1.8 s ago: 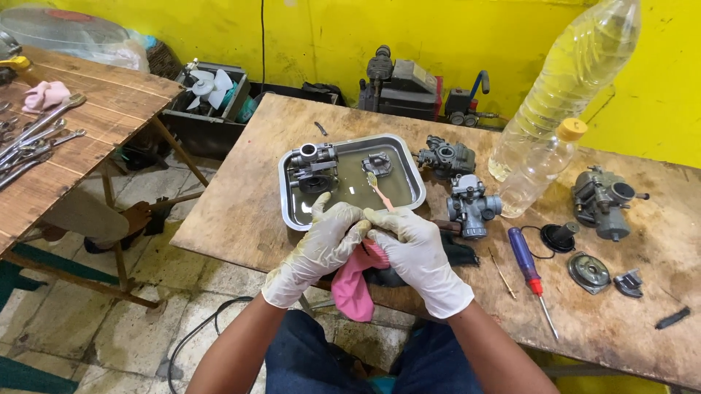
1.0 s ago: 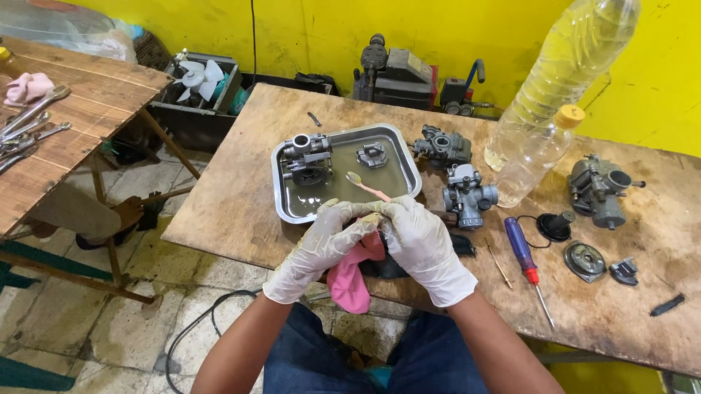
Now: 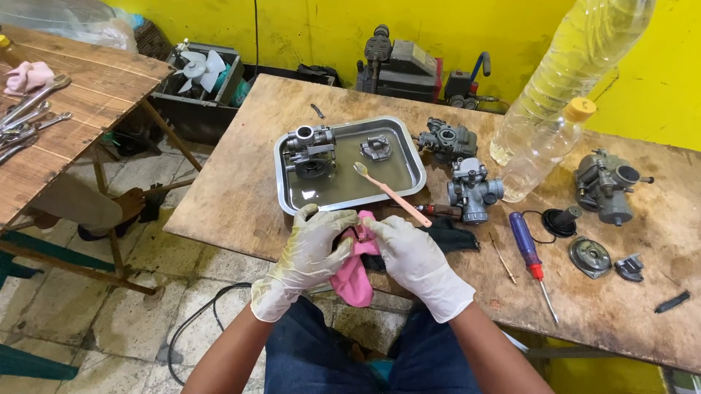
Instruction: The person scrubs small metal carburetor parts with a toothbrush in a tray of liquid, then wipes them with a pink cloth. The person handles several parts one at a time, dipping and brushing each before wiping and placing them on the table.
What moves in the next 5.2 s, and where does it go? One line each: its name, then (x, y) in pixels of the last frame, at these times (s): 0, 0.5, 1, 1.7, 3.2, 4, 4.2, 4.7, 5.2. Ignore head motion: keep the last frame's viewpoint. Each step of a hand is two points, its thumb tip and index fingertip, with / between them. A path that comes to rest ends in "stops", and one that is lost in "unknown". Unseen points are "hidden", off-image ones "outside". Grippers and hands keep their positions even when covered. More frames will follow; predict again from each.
left hand: (353, 243)/(360, 221) (360, 249)/(363, 225) (360, 254)/(360, 211) stops
right hand: (376, 239)/(368, 232) (377, 248)/(370, 238) (361, 239)/(354, 230) (371, 247)/(374, 251) (375, 254)/(381, 243) (525, 238)/(529, 230) (556, 243)/(560, 243) (574, 235)/(576, 228) (474, 274)/(471, 261)

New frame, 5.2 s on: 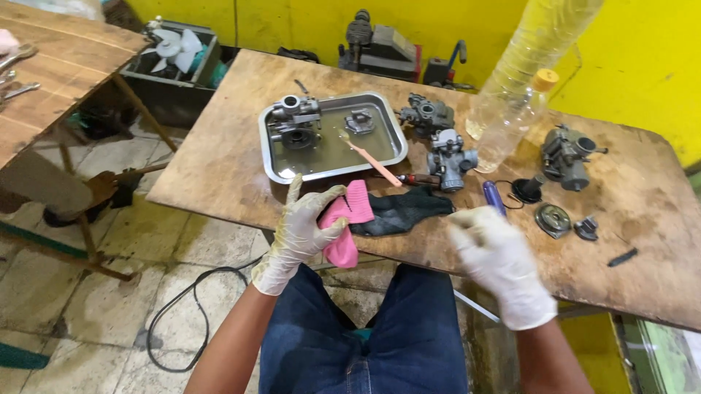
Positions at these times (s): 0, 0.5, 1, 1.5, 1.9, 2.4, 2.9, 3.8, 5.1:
pink cloth: (345, 222) (336, 218) (438, 222) (429, 219) (435, 231) stops
left hand: (347, 223)/(342, 188) (342, 221)/(342, 186) (335, 214)/(339, 184) (324, 208)/(335, 185) (322, 200)/(335, 187) (327, 202)/(336, 187) (323, 201)/(334, 188) (312, 141)/(316, 123) (318, 122)/(316, 129)
right hand: (452, 231)/(449, 219) (336, 246)/(336, 207) (408, 216)/(416, 203) (420, 215)/(433, 184) (408, 193)/(415, 159) (363, 164)/(374, 156) (348, 143)/(351, 138) (436, 206)/(428, 182) (479, 265)/(473, 241)

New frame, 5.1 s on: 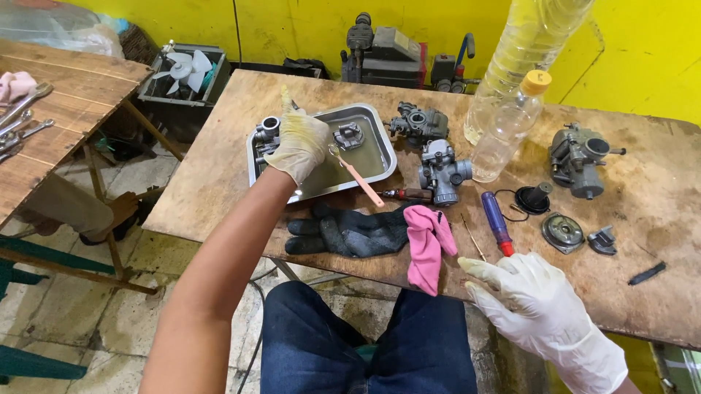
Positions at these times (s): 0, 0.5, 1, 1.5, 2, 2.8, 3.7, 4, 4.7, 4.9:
small flat metal bracket: hidden hidden (322, 147) (327, 152) (322, 159) (340, 169) (327, 176) (317, 187) (319, 195) (316, 196)
left hand: (306, 139)/(305, 146) (304, 131)/(302, 143) (308, 131)/(307, 145) (325, 142)/(326, 137) (319, 156)/(321, 151) (335, 166)/(334, 164) (324, 172)/(324, 169) (312, 178)/(315, 178) (315, 187)/(318, 187) (313, 187)/(315, 188)
right hand: (472, 290)/(465, 263) (462, 283)/(452, 259) (438, 276)/(432, 257) (367, 200)/(360, 188) (330, 180)/(328, 176) (337, 187)/(343, 183) (380, 191)/(380, 185) (466, 195)/(464, 193) (519, 193)/(517, 191) (509, 187)/(505, 183)

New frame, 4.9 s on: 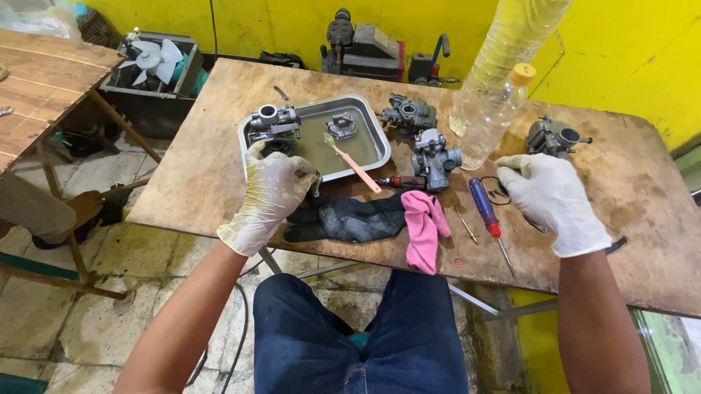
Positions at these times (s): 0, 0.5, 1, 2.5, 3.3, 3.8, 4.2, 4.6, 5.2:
small flat metal bracket: (315, 186) (265, 176) (266, 173) (339, 136) (354, 211) stops
left hand: (312, 177)/(314, 177) (266, 168)/(260, 163) (261, 169)/(254, 165) (324, 118)/(321, 114) (304, 138)/(309, 129) (310, 133)/(306, 133) (297, 146)/(297, 140) (300, 153)/(294, 152) (296, 152)/(296, 155)
right hand: (500, 172)/(495, 170) (385, 183)/(382, 170) (359, 165)/(355, 156) (337, 129)/(335, 117) (362, 186)/(359, 178) (433, 216)/(422, 199) (435, 236)/(428, 217) (444, 242)/(436, 224) (446, 249)/(437, 233)

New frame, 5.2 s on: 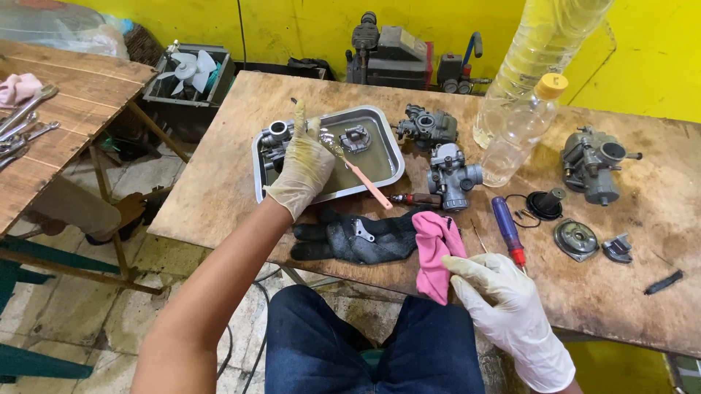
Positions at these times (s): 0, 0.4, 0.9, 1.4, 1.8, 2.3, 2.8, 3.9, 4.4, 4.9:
left hand: (309, 166)/(309, 168) (316, 159)/(321, 164) (322, 156)/(325, 163) (327, 158)/(329, 164) (323, 155)/(321, 163) (337, 165)/(336, 160) (339, 176)/(339, 174) (321, 199)/(312, 192) (319, 201)/(312, 193) (320, 213)/(315, 199)
right hand: (457, 280)/(447, 262) (452, 282)/(442, 263) (444, 284)/(434, 267) (442, 287)/(433, 269) (439, 281)/(430, 262) (377, 184)/(371, 175) (344, 177)/(342, 166) (535, 208)/(528, 204) (511, 210)/(504, 198) (373, 205)/(365, 183)

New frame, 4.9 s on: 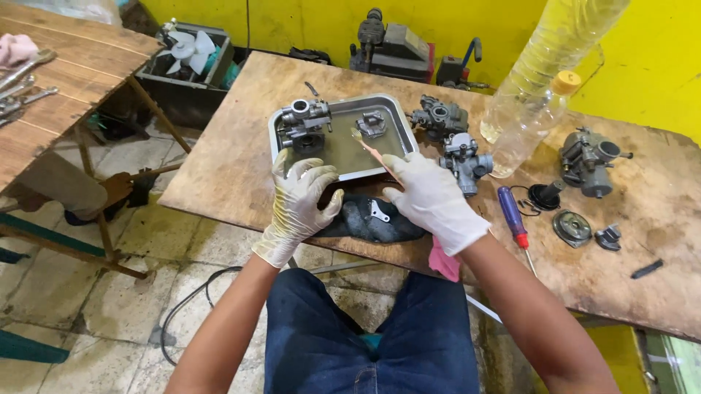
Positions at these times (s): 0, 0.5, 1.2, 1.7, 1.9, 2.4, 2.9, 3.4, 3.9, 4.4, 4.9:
peach toothbrush: (377, 156) (383, 161) (398, 159) (402, 165) (404, 166) (415, 192) (384, 234) (380, 233) (374, 235) (383, 239) (377, 228)
small flat metal bracket: (378, 211) (378, 211) (378, 211) (378, 211) (378, 211) (378, 211) (378, 211) (367, 209) (364, 204) stops
left hand: (343, 193)/(339, 179) (340, 192)/(336, 179) (339, 194)/(335, 181) (338, 193)/(335, 180) (338, 194)/(335, 180) (337, 193)/(337, 186) (353, 208)/(356, 190) (363, 206)/(362, 203) stops
right hand: (392, 190)/(386, 167) (410, 178)/(399, 164) (422, 204)/(409, 180) (429, 208)/(412, 175) (430, 210)/(412, 175) (439, 242)/(427, 213) (404, 284)/(398, 252) (392, 277)/(390, 249) (387, 286)/(383, 263) (407, 281)/(393, 253) (400, 273)/(388, 248)

